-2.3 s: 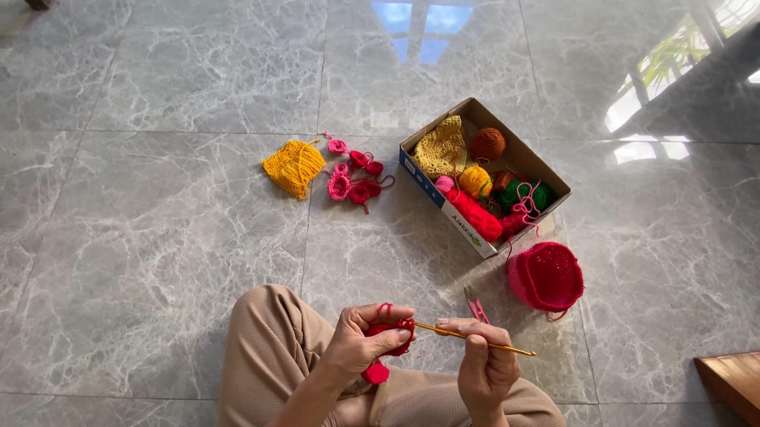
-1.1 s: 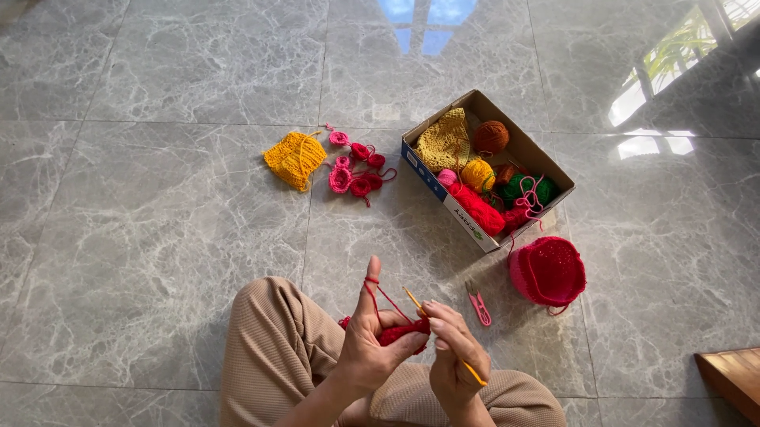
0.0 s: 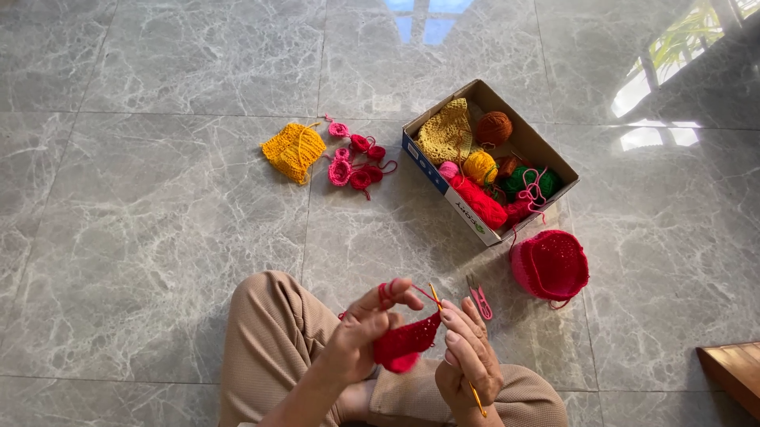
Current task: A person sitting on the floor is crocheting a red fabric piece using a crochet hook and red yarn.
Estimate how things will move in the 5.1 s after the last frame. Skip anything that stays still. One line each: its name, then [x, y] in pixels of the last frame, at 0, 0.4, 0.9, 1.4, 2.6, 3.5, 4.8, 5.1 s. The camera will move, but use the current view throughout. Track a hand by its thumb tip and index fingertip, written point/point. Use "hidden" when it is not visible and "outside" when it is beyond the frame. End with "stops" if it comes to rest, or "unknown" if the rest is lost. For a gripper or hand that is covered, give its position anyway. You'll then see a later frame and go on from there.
gold crochet hook: [457, 351] [466, 343] [463, 319] [431, 365] [465, 332] [461, 343] [460, 340] [421, 343]
red crochet piece with yarn: [406, 340] [424, 350] [398, 347] [395, 327] [420, 351] [411, 337] [402, 343] [395, 345]
left hand: [387, 320]/[407, 283] [437, 350]/[420, 273] [407, 366]/[418, 301] [415, 333]/[401, 277] [409, 343]/[406, 332] [420, 339]/[401, 274] [414, 335]/[376, 261] [411, 337]/[369, 263]
right hand: [452, 343]/[449, 341] [469, 349]/[459, 335] [478, 313]/[460, 314] [412, 352]/[415, 346] [488, 328]/[468, 329] [466, 352]/[457, 338] [463, 344]/[453, 336] [408, 344]/[410, 330]

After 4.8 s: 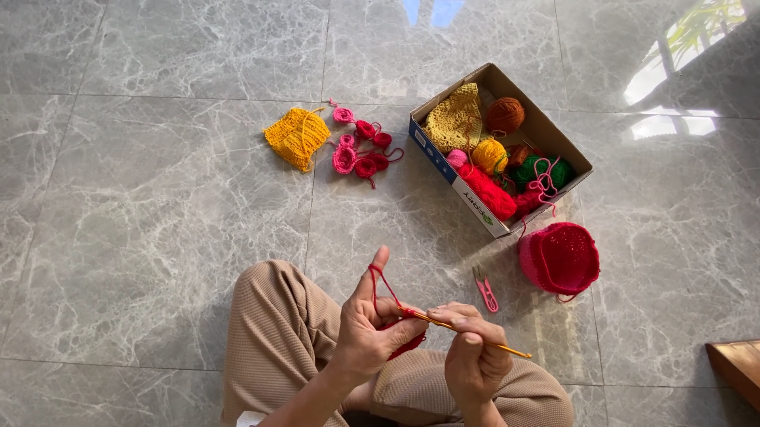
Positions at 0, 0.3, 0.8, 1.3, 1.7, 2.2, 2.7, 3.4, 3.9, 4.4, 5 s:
gold crochet hook: [465, 332] [425, 333] [474, 336] [447, 338] [480, 312] [472, 316] [450, 354] [483, 355] [455, 343] [446, 348] [447, 343]
red crochet piece with yarn: [406, 333] [399, 336] [379, 349] [407, 330] [414, 327] [401, 338] [399, 320] [402, 340] [409, 330] [401, 347] [407, 337]
left hand: [419, 326]/[381, 251] [416, 328]/[374, 253] [385, 347]/[409, 268] [421, 327]/[386, 257] [419, 337]/[418, 276] [412, 348]/[421, 290] [420, 327]/[406, 267] [410, 344]/[405, 323] [422, 331]/[394, 257] [406, 349]/[402, 261] [424, 338]/[406, 266]
right hand: [469, 336]/[459, 327] [412, 335]/[415, 321] [489, 339]/[472, 332] [439, 332]/[441, 327] [503, 317]/[482, 307] [485, 312]/[466, 315] [430, 341]/[430, 339] [488, 348]/[475, 348] [449, 340]/[444, 332] [444, 356]/[433, 342] [428, 333]/[425, 325]

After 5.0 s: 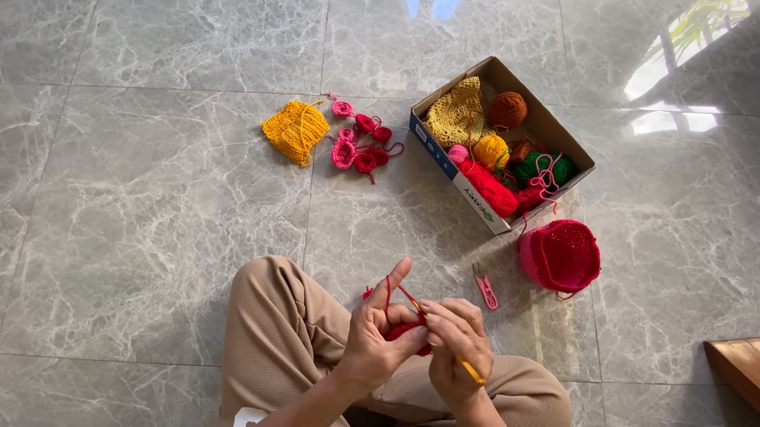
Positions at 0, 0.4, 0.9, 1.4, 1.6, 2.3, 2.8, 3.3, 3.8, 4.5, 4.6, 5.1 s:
gold crochet hook: [448, 340] [475, 344] [455, 324] [473, 321] [456, 338] [482, 326] [439, 336] [472, 328] [433, 333] [455, 335] [440, 333] [483, 325]
red crochet piece with yarn: [407, 334] [385, 344] [416, 335] [410, 326] [414, 324] [404, 329] [404, 325] [418, 333] [402, 322] [410, 329] [404, 327] [392, 331]
left hand: [424, 335]/[406, 263] [386, 345]/[417, 274] [426, 336]/[416, 264] [424, 334]/[415, 263] [425, 332]/[419, 267] [409, 333]/[414, 284] [419, 323]/[422, 268] [427, 339]/[432, 287] [420, 326]/[397, 253] [429, 329]/[405, 263] [428, 331]/[403, 260] [394, 327]/[412, 281]
right hand: [428, 331]/[426, 322] [478, 348]/[461, 338] [458, 328]/[448, 319] [481, 320]/[470, 318] [447, 333]/[447, 330] [485, 320]/[476, 322] [428, 339]/[429, 330] [482, 327]/[467, 323] [418, 332]/[420, 325] [439, 325]/[438, 317] [424, 335]/[426, 323] [506, 325]/[482, 321]

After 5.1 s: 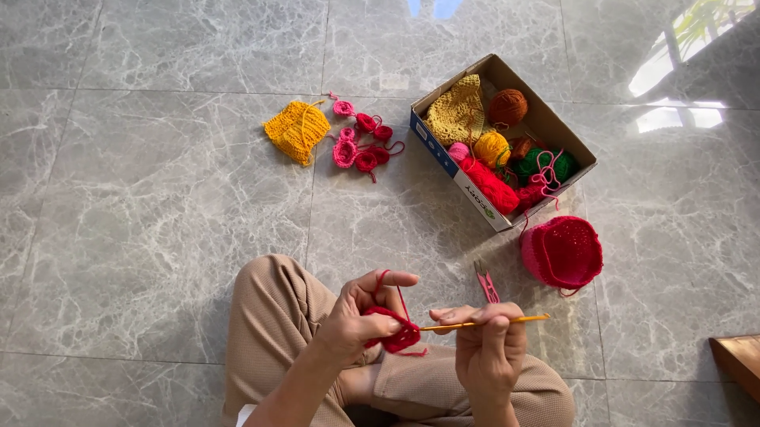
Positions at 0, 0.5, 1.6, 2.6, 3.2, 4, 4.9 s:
gold crochet hook: [482, 324] [479, 306] [472, 308] [480, 312] [459, 335] [465, 329] [477, 327]
red crochet piece with yarn: [392, 331] [417, 320] [412, 333] [404, 335] [411, 332] [415, 331] [391, 352]
left hand: [394, 326]/[412, 280] [425, 330]/[412, 266] [411, 340]/[422, 287] [414, 337]/[410, 267] [425, 337]/[387, 262] [427, 334]/[376, 255] [393, 356]/[414, 266]
right hand: [506, 324]/[481, 320] [498, 312]/[479, 303] [493, 304]/[472, 304] [502, 317]/[479, 308] [459, 342]/[449, 330] [462, 327]/[452, 320] [500, 332]/[478, 324]

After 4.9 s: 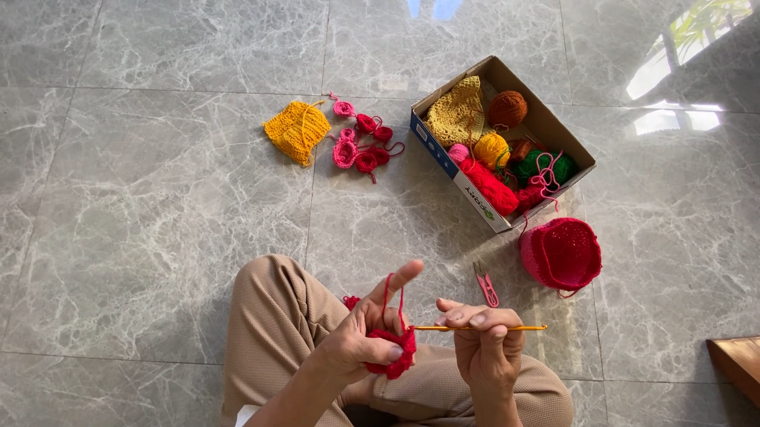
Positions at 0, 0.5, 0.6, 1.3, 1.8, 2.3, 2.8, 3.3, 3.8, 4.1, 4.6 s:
gold crochet hook: [479, 327] [457, 314] [454, 315] [467, 310] [475, 317] [439, 334] [479, 330] [454, 332] [482, 337] [459, 328] [489, 333]
red crochet piece with yarn: [392, 352] [408, 328] [414, 328] [416, 333] [405, 336] [404, 331] [411, 331] [414, 331] [402, 326] [417, 334] [393, 341]
left hand: [394, 356]/[415, 266] [423, 330]/[397, 257] [431, 331]/[401, 256] [421, 341]/[416, 274] [402, 335]/[412, 283] [416, 327]/[420, 271] [410, 334]/[416, 288] [429, 327]/[390, 252] [400, 325]/[395, 256] [427, 333]/[402, 260] [394, 344]/[415, 272]
right hand: [502, 333]/[479, 324] [474, 321]/[453, 313] [466, 324]/[449, 313] [493, 308]/[471, 307] [488, 316]/[469, 314] [425, 340]/[426, 328] [494, 337]/[474, 324] [447, 329]/[444, 321] [482, 340]/[474, 328] [454, 324]/[451, 319] [500, 338]/[482, 328]

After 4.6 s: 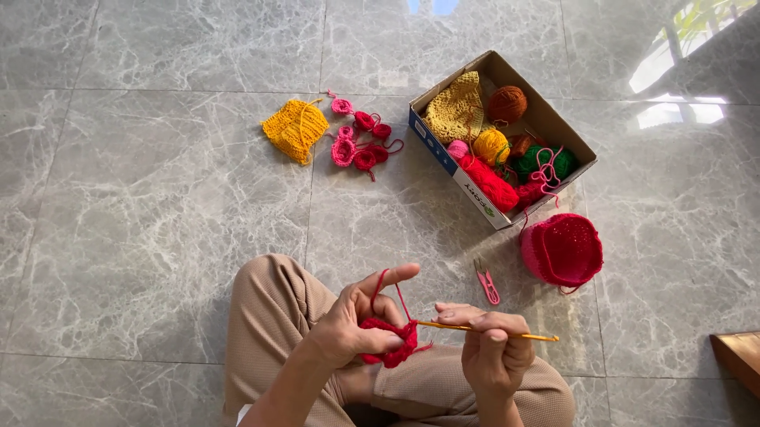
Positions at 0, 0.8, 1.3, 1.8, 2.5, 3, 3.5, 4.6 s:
gold crochet hook: [487, 331] [452, 333] [471, 306] [474, 342] [475, 330] [435, 333] [482, 325] [474, 326]
red crochet piece with yarn: [391, 340] [411, 319] [411, 331] [403, 320] [412, 331] [404, 327] [407, 331] [380, 341]
left hand: [392, 343]/[412, 271] [430, 335]/[409, 261] [408, 336]/[414, 284] [406, 320]/[406, 276] [413, 334]/[417, 287] [418, 327]/[401, 255] [410, 328]/[403, 258] [385, 341]/[413, 274]
right hand: [498, 336]/[480, 326] [438, 328]/[444, 323] [495, 302]/[473, 303] [466, 341]/[465, 329] [495, 338]/[473, 324] [421, 341]/[424, 330] [499, 330]/[476, 323] [492, 327]/[469, 324]

